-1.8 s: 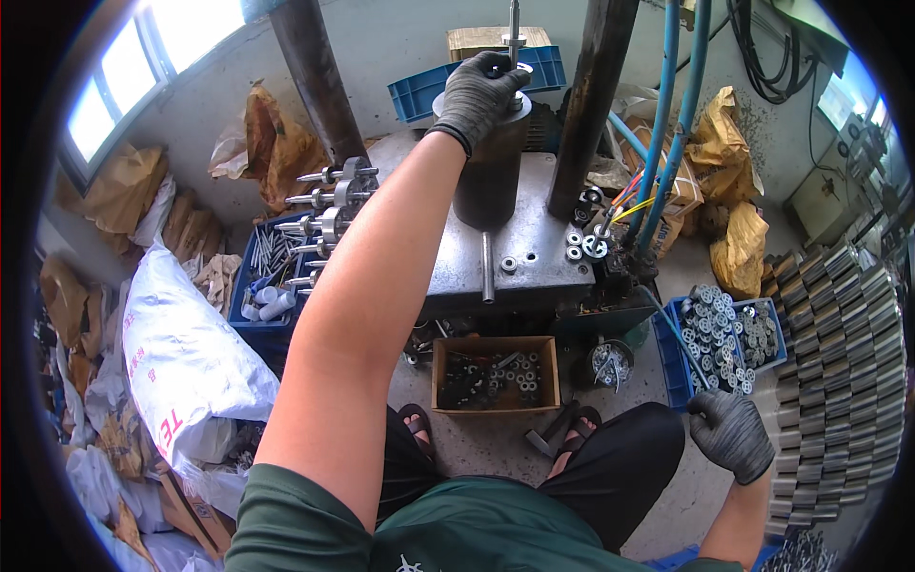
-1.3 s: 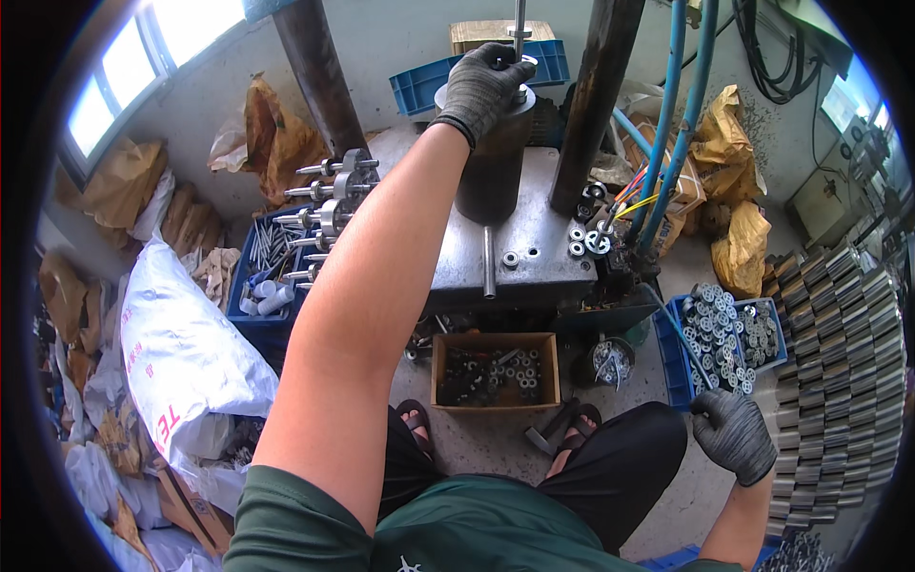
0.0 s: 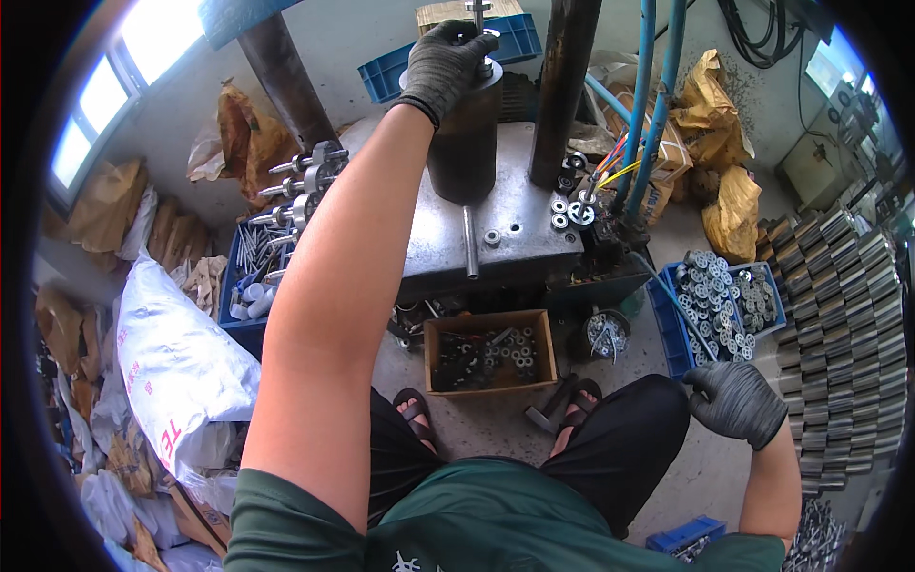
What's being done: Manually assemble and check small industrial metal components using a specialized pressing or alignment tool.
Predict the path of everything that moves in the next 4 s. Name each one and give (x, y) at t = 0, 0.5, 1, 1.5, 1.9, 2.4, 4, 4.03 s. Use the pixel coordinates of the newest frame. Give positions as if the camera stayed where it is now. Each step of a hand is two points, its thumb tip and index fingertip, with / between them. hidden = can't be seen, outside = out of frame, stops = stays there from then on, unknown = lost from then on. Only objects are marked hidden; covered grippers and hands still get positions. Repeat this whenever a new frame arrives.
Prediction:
steel shaft with rotor and bearing: (479, 31) (480, 32) (478, 31) (480, 31) (480, 33) (484, 33) (510, 341) (506, 338)
press lever with ball knob: (682, 310) (682, 310) (681, 304) (682, 308) (690, 294) (708, 208) (707, 297) (707, 297)
left hand: (501, 42)/(483, 38) (501, 41)/(480, 33) (499, 43)/(478, 35) (498, 38)/(488, 40) (502, 46)/(478, 33) (502, 46)/(488, 34) (517, 357)/(522, 325) (513, 352)/(517, 320)
right hand: (701, 392)/(695, 377) (702, 385)/(696, 364) (704, 381)/(697, 362) (704, 384)/(696, 365) (738, 323)/(736, 298) (738, 120)/(735, 97) (553, 333)/(533, 331) (557, 334)/(539, 330)

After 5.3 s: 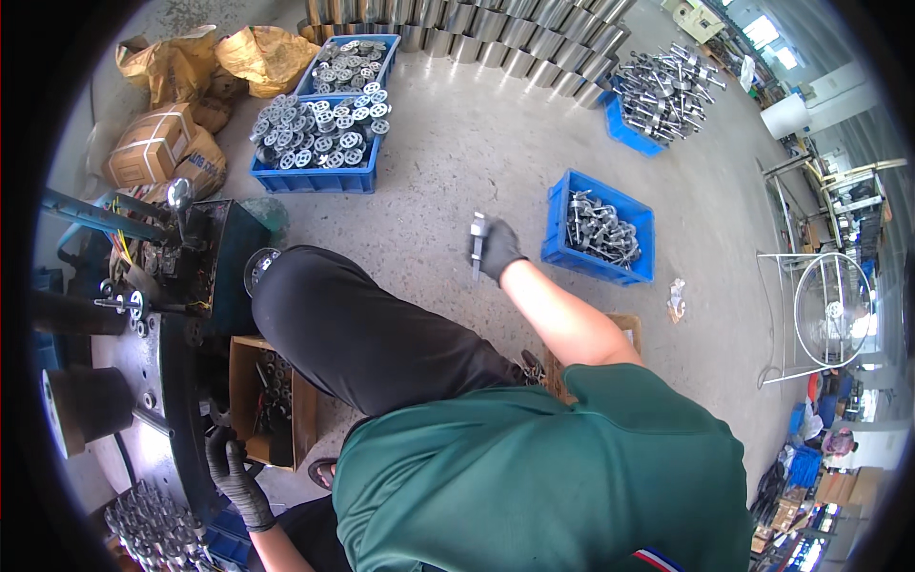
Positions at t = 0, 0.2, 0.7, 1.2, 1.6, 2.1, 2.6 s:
steel shaft with rotor and bearing: (478, 240) (557, 243) hidden hidden hidden hidden hidden
steel shaft with rotor and bearing: hidden hidden hidden hidden (184, 548) (180, 556) (199, 458)
left hand: (228, 442)/(223, 430) (231, 448)/(225, 437) (229, 427)/(223, 414) (191, 512)/(192, 505) (190, 564)/(193, 556) (179, 552)/(184, 556) (201, 446)/(197, 448)
right hand: (484, 218)/(477, 224) (577, 211)/(568, 210) (546, 214)/(542, 213) (275, 223)/(269, 214) (278, 333)/(270, 327) (249, 353)/(241, 346) (195, 386)/(183, 382)

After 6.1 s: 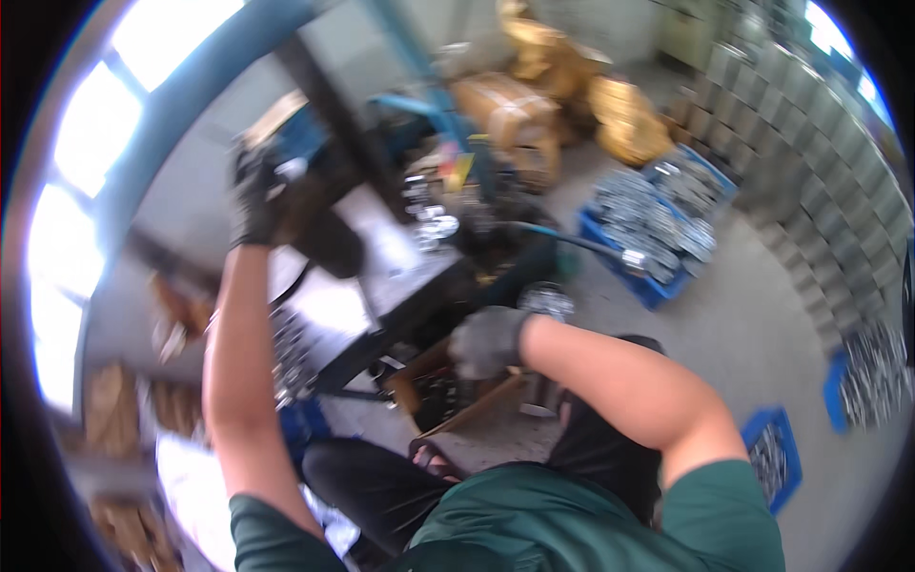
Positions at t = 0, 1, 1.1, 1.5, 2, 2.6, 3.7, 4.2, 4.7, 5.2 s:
steel shaft with rotor and bearing: (279, 164) (264, 151) (265, 152) (271, 148) stops
press lever with ball knob: (572, 240) (572, 240) (572, 240) (572, 240) (572, 240) (567, 260) (555, 247) (545, 182) (556, 258) (559, 255)
left hand: (280, 166)/(269, 142) (278, 152)/(267, 140) (278, 154)/(266, 142) (285, 151)/(272, 138) (289, 147)/(275, 139) stops
right hand: (468, 370)/(473, 363) (472, 380)/(468, 369) (473, 384)/(467, 371) (489, 398)/(476, 379) (530, 331)/(510, 298) (612, 334)/(617, 326) (610, 283)/(595, 267) (536, 82)/(527, 64) (608, 314)/(596, 296) (612, 311)/(601, 299)

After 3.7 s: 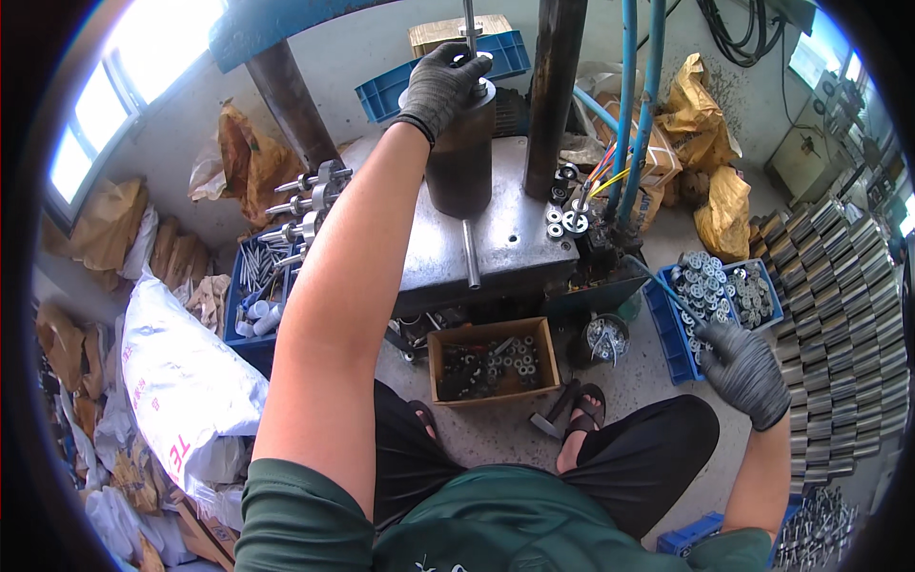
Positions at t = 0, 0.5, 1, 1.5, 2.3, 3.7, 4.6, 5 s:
steel shaft with rotor and bearing: (472, 49) (476, 49) (473, 49) (474, 49) (475, 51) (502, 324) (515, 354) (517, 353)
press lever with ball knob: (676, 297) (698, 241) (675, 307) (679, 305) (678, 298) (700, 298) stops
left hand: (495, 63)/(478, 55) (495, 62)/(480, 57) (494, 65)/(475, 56) (497, 62)/(481, 58) (492, 65)/(475, 56) (515, 344)/(509, 305) (529, 367)/(530, 338) (519, 354)/(518, 325)
right hand: (713, 350)/(707, 331) (746, 168)/(744, 149) (700, 373)/(695, 354) (703, 372)/(696, 359) (712, 356)/(706, 335) (649, 351)/(656, 317) (556, 345)/(535, 338) (559, 349)/(544, 343)

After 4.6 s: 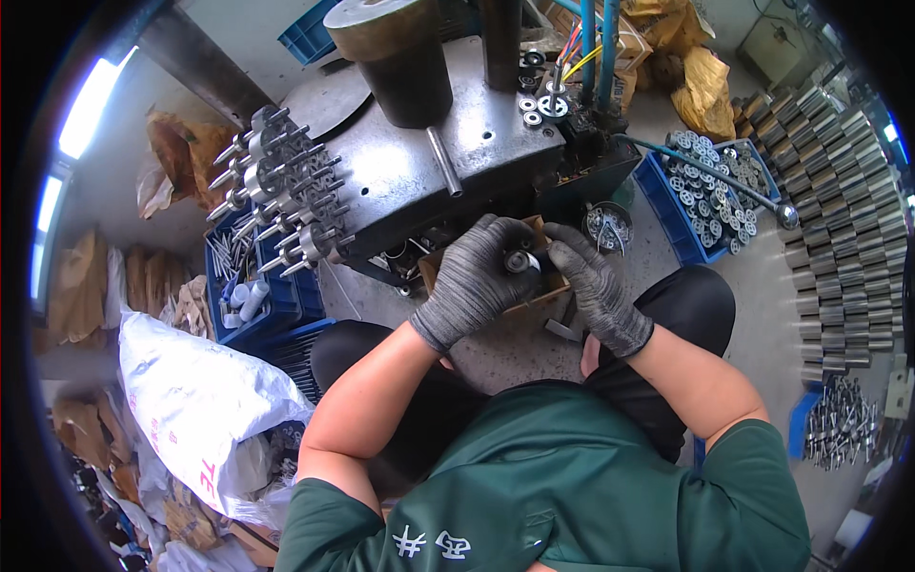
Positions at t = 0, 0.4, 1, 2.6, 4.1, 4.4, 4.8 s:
steel shaft with rotor and bearing: (519, 262) (520, 259) (625, 270) hidden hidden hidden hidden
steel shaft with rotor and bearing: hidden hidden hidden hidden (360, 256) (382, 279) (409, 150)
left hand: (537, 273)/(531, 240) (524, 260)/(515, 228) (462, 246)/(471, 215) (442, 260)/(447, 239) (369, 235)/(365, 226) (414, 245)/(422, 233) (415, 165)/(410, 144)
right hand: (563, 242)/(536, 240) (568, 247)/(548, 243) (646, 256)/(615, 243) (670, 342)/(671, 334) (591, 260)/(583, 248) (570, 260)/(564, 248) (537, 285)/(535, 275)

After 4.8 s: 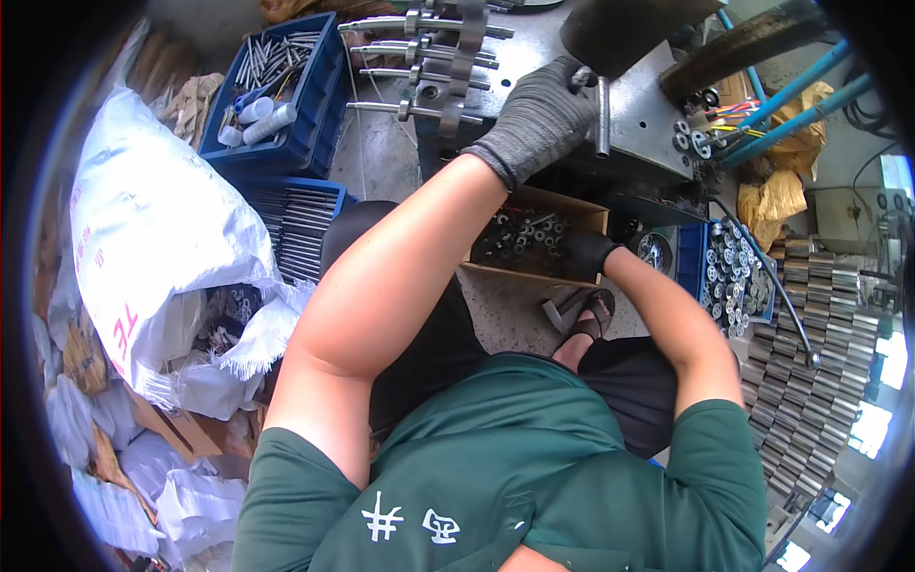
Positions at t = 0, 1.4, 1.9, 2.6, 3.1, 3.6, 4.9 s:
left hand: (580, 99)/(580, 77) (583, 93)/(578, 83) (578, 89)/(567, 86) (579, 89)/(568, 87) (582, 88)/(571, 85) (580, 91)/(567, 86) (586, 102)/(573, 101)
right hand: (558, 263)/(558, 253) (526, 261)/(524, 247) (533, 264)/(530, 252) (507, 246)/(509, 225) (533, 245)/(533, 234) (526, 254)/(526, 248) (592, 252)/(590, 241)

